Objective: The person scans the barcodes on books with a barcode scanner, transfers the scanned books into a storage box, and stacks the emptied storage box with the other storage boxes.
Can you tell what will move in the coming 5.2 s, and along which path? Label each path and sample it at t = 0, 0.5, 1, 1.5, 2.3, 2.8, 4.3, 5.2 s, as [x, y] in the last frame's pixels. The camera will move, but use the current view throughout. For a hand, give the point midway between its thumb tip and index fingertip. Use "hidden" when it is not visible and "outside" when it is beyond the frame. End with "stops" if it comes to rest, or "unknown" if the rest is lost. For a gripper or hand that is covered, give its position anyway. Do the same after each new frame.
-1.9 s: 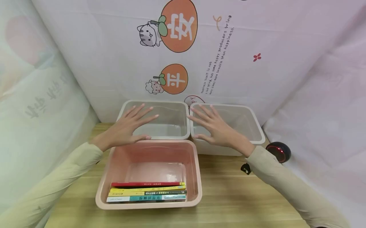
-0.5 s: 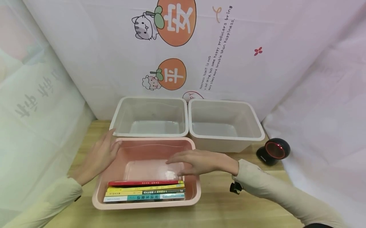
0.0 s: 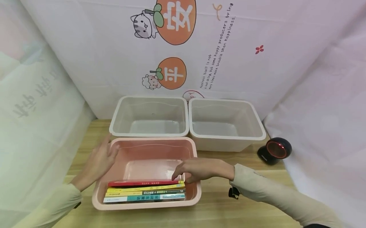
red book: [145, 183] [146, 182] [145, 180] [142, 174] [156, 159] [175, 144] [286, 123] [313, 160]
left hand: [119, 139] [122, 139] [120, 141] [121, 143] [119, 144] [119, 152] stops
right hand: [183, 180] [180, 177] [176, 179] [174, 168] [172, 142] [194, 122] [318, 103] [320, 134]

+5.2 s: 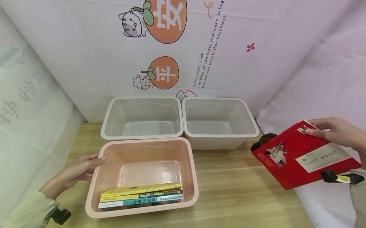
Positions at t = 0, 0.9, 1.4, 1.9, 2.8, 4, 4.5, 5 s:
red book: [305, 155] [304, 153] [299, 137] [256, 119] [193, 97] [140, 132] stops
right hand: [311, 130] [317, 130] [324, 112] [293, 102] [221, 81] [161, 127] [161, 132] [160, 126]

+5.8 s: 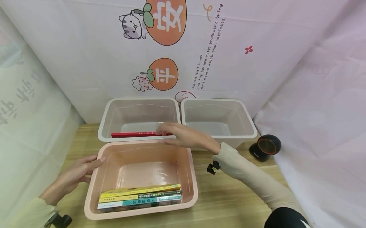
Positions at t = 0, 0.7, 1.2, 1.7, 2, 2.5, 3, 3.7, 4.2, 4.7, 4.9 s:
yellow book with teal title label: [141, 190] [141, 190] [141, 190] [140, 187] [141, 186] [139, 177] [146, 171] [148, 156] [165, 135] [191, 127] [209, 124]
right hand: [162, 139] [166, 172] [173, 185] [170, 183] [170, 182] [166, 167] [166, 159] [171, 143] [191, 126] [223, 117] [240, 115]

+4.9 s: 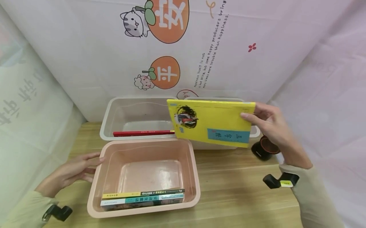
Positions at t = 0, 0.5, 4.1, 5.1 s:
yellow book with teal title label: [212, 123] [245, 121] [307, 147] [249, 98]
right hand: [243, 114] [277, 113] [336, 126] [285, 87]

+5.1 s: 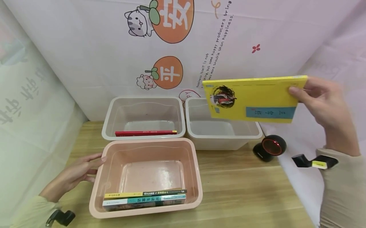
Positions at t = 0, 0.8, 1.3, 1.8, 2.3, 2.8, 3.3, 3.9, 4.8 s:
yellow book with teal title label: [253, 99] [175, 103] [152, 112] [143, 127] [143, 130] stops
right hand: [290, 89] [200, 93] [171, 104] [166, 124] [167, 130] [170, 132] [172, 132] [167, 149] [176, 191]

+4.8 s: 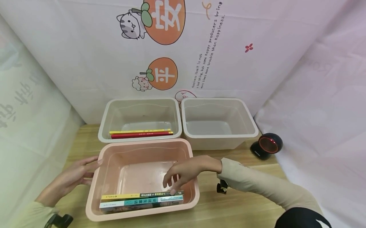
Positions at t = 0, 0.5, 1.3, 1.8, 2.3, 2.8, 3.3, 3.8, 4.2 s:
yellow and black book: [142, 195] [142, 194] [139, 187] [139, 183] [140, 177] [146, 163] [163, 160] [179, 146] [213, 121]
right hand: [172, 191] [177, 194] [170, 180] [167, 172] [167, 167] [174, 157] [184, 158] [213, 132] [243, 109]

